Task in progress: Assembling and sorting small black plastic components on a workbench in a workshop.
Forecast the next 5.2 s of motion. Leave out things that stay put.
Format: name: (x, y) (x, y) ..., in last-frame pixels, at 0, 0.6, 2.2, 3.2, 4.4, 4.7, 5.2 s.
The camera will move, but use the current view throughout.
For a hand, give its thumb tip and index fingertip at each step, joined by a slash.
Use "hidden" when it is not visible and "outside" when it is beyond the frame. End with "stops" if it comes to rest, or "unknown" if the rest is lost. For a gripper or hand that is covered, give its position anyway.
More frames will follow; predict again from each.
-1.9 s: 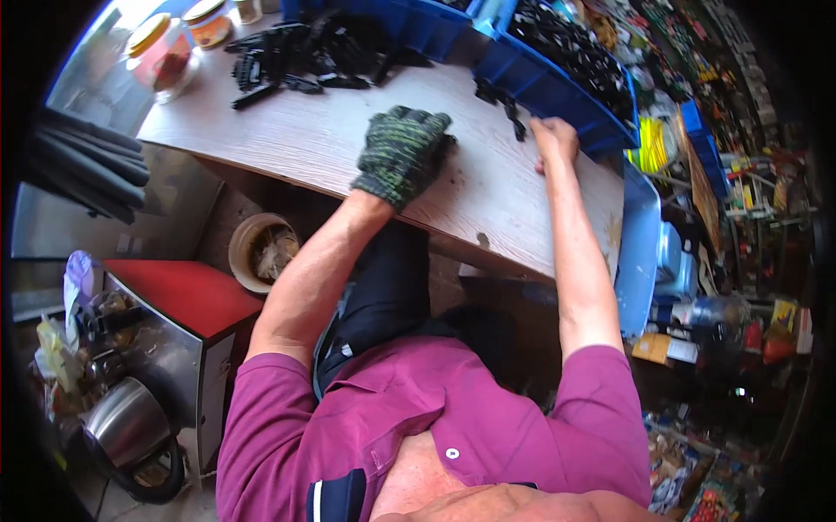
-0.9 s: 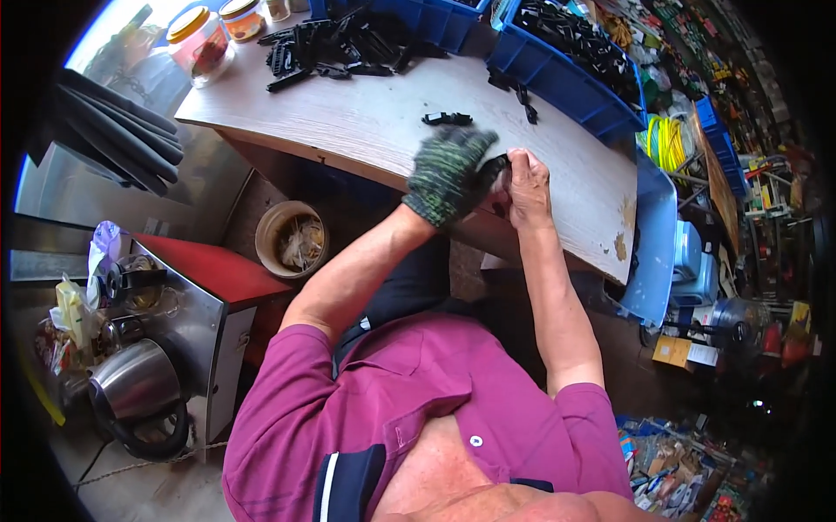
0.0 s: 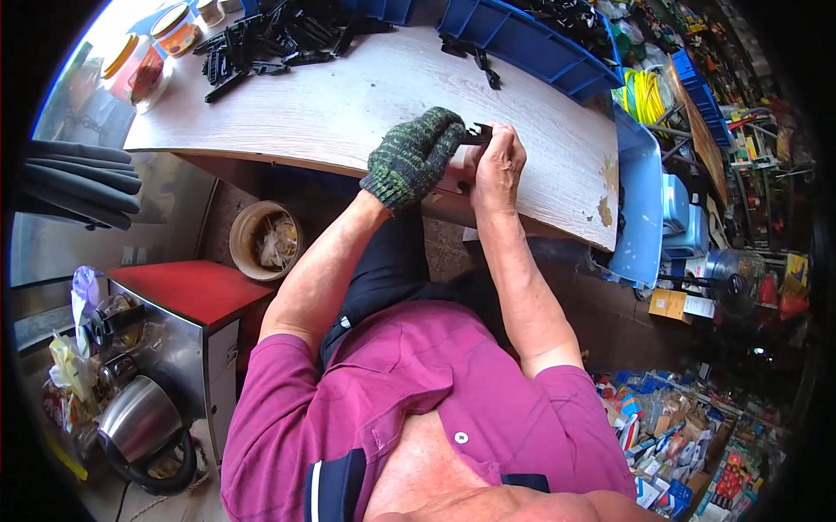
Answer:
small black plastic clip piece: (492, 80) (492, 80) (492, 80) (459, 125) hidden hidden (485, 138)
long black plastic clip half: hidden hidden (426, 97) (415, 99) (477, 133) (474, 135) (469, 139)
long black plastic clip half: hidden hidden (346, 40) (346, 40) (346, 40) (346, 40) (386, 53)
left hand: (454, 132)/(455, 124) (459, 126)/(460, 118) (417, 104)/(423, 83) (452, 131)/(451, 117) (465, 128)/(467, 110) (484, 134)/(477, 115) (389, 81)/(395, 62)
right hand: (501, 123)/(483, 132) (502, 128)/(485, 140) (521, 82)/(530, 97) (458, 109)/(458, 128) (497, 121)/(485, 137) (503, 128)/(495, 146) (504, 125)/(491, 142)

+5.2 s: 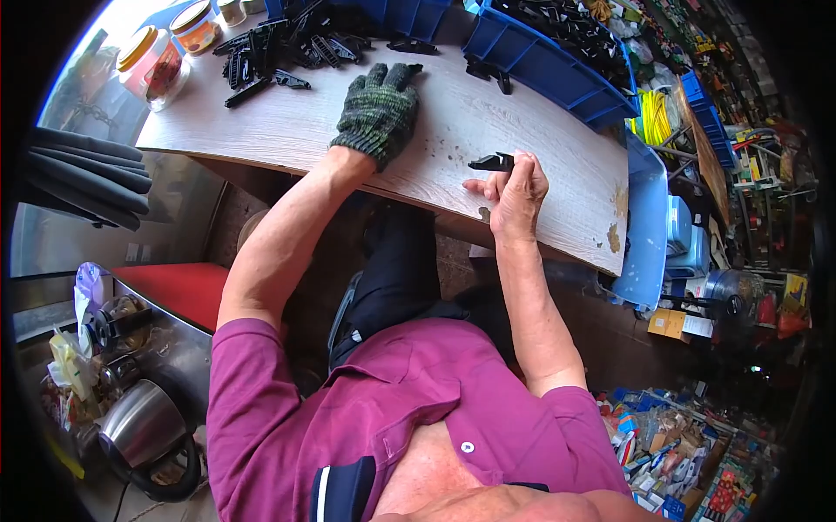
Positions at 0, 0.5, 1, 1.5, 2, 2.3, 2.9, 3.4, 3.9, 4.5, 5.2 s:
small black plastic clip piece: (503, 162) (504, 163) (546, 152) hidden hidden hidden hidden hidden hidden hidden hidden
long black plastic clip half: (487, 163) (487, 164) (534, 151) hidden hidden hidden hidden hidden hidden hidden hidden
small black plastic clip piece: (504, 82) (504, 82) (504, 82) (504, 82) (497, 75) (496, 86) (493, 112) (489, 143) (508, 145) (508, 151) (538, 145)
long black plastic clip half: (409, 70) (419, 102) (427, 114) (434, 108) (436, 112) (436, 110) (428, 110) (435, 115) (493, 155) (508, 149) (523, 144)
long black plastic clip half: (413, 47) (413, 47) (413, 47) (413, 47) (413, 47) (413, 47) (413, 47) (413, 47) (413, 47) (413, 47) (434, 71)
left hand: (409, 99)/(415, 80) (405, 91)/(389, 84) (410, 119)/(414, 108) (428, 114)/(427, 101) (434, 113)/(427, 95) (426, 107)/(432, 81) (443, 146)/(449, 132) (419, 124)/(418, 112) (478, 151)/(477, 142) (495, 148)/(494, 137) (415, 89)/(433, 77)
right hand: (521, 150)/(508, 166) (521, 151)/(510, 170) (560, 146)/(550, 161) (548, 107)/(550, 116) (496, 85)/(506, 88) (493, 103)/(495, 109) (458, 139)/(455, 154) (501, 135)/(487, 152) (519, 138)/(509, 154) (517, 145)/(511, 163) (547, 143)/(540, 156)

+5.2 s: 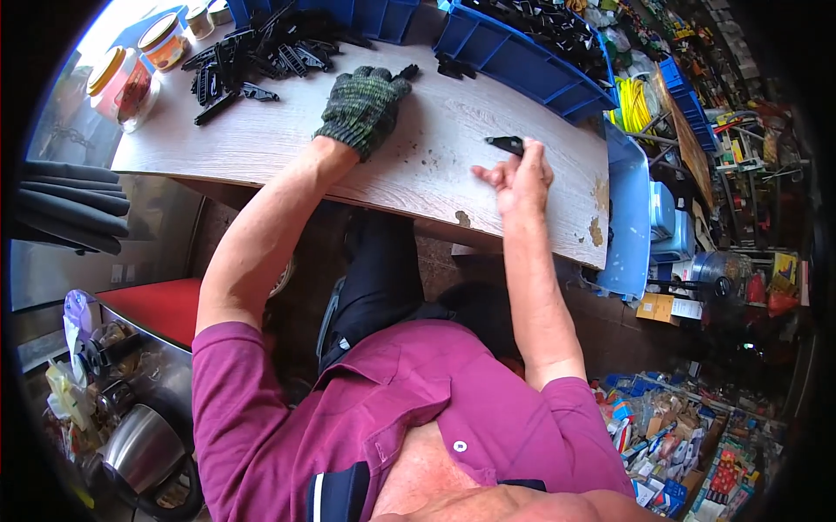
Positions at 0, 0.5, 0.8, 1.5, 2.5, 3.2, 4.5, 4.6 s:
long black plastic clip half: (405, 74) (414, 95) (415, 94) (406, 97) (406, 97) (410, 98) (453, 144) (452, 145)
small black plastic clip piece: (449, 70) (449, 70) (449, 70) (438, 128) (443, 139) (456, 131) (471, 140) (469, 141)
left hand: (387, 92)/(406, 79) (390, 110)/(417, 93) (393, 112)/(419, 92) (420, 128)/(431, 106) (438, 125)/(436, 131) (408, 100)/(390, 89) (256, 95)/(257, 80) (221, 107)/(216, 100)
right hand: (525, 141)/(518, 155) (529, 110)/(529, 117) (462, 78)/(471, 79) (446, 123)/(442, 127) (444, 125)/(439, 131) (469, 118)/(461, 138) (486, 126)/(475, 145) (484, 126)/(475, 144)

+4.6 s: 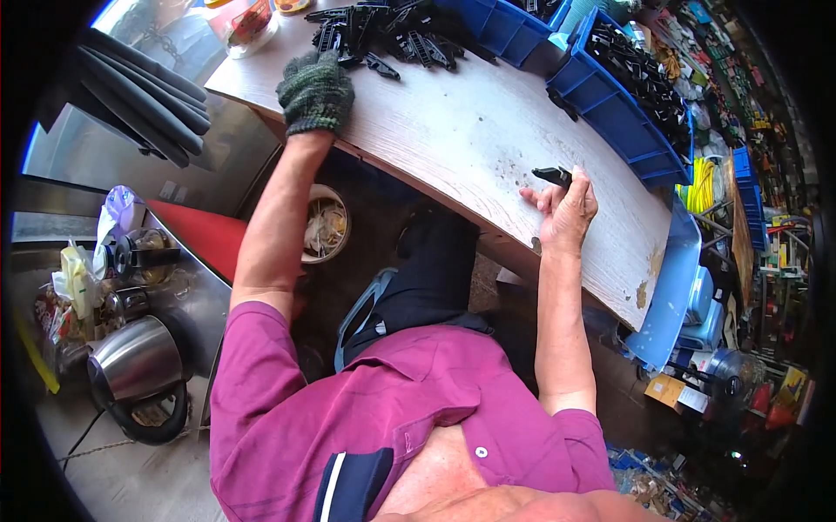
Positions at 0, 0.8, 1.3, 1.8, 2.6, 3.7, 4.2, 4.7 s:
long black plastic clip half: (550, 175) (657, 225) hidden hidden hidden hidden hidden hidden
small black plastic clip piece: (563, 176) (659, 234) hidden hidden hidden hidden hidden hidden
long black plastic clip half: (338, 68) (424, 98) (483, 126) (492, 131) (484, 127) (541, 171) (558, 174) (659, 207)
small black plastic clip piece: (570, 111) (570, 111) (570, 111) (560, 105) (533, 159) hidden (570, 180) hidden
long black plastic clip half: (380, 67) (380, 67) (380, 67) (380, 67) (380, 67) (380, 67) (413, 82) (441, 97)
left hand: (341, 64)/(338, 57) (427, 118)/(424, 100) (483, 128)/(477, 115) (489, 132)/(487, 107) (522, 172)/(520, 157) (532, 166)/(536, 151) (448, 81)/(430, 60) (432, 103)/(435, 76)
right hand: (578, 167)/(565, 181) (675, 230)/(663, 236) (589, 130)/(593, 134) (563, 110)/(572, 115) (536, 149)/(526, 163) (559, 166)/(546, 180) (585, 175)/(568, 193) (644, 196)/(632, 203)

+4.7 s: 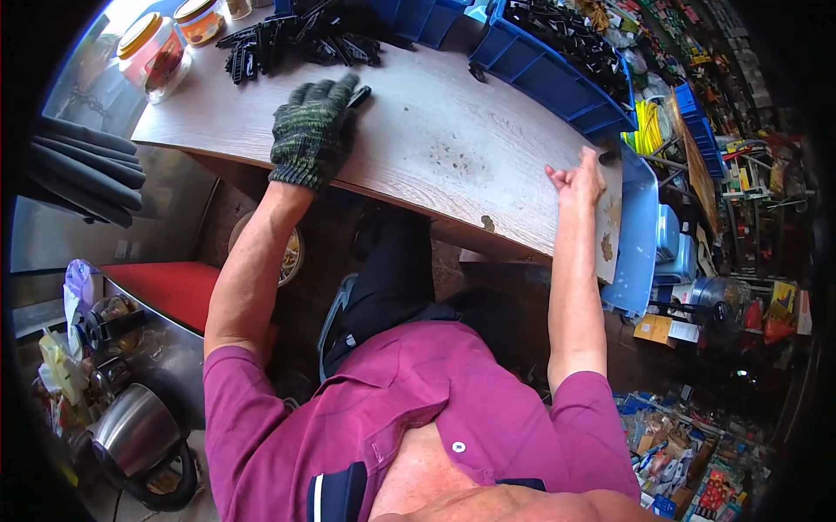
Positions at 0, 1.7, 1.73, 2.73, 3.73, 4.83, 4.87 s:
long black plastic clip half: (357, 99) (394, 117) (394, 117) (479, 158) (491, 159) (618, 188) (629, 195)
small black plastic clip piece: (478, 72) (449, 141) (451, 142) (492, 153) (498, 159) (625, 191) (635, 201)
left hand: (351, 106)/(349, 77) (439, 146)/(443, 131) (441, 149)/(446, 133) (463, 157)/(464, 146) (478, 151)/(477, 136) (480, 165)/(484, 150) (481, 165)/(485, 151)
right hand: (589, 150)/(578, 159) (457, 137)/(447, 149) (457, 137)/(448, 151) (509, 145)/(496, 158) (508, 151)/(502, 170) (620, 192)/(610, 199) (635, 201)/(626, 210)

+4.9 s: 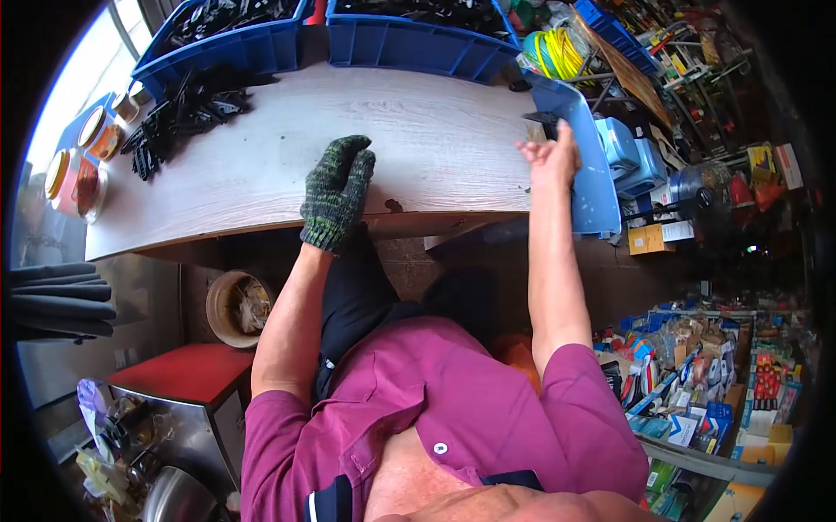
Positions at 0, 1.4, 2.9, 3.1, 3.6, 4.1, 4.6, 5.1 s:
left hand: (365, 157)/(365, 142) (389, 171)/(381, 154) (371, 159)/(363, 142) (380, 159)/(371, 143) (415, 53)/(399, 6) (421, 7)/outside (437, 9)/outside (433, 10)/outside
right hand: (549, 121)/(544, 134) (521, 88)/(525, 108) (499, 154)/(495, 159) (505, 156)/(501, 161) (518, 127)/(512, 137) (513, 129)/(507, 136) (525, 130)/(519, 138) (526, 130)/(521, 138)

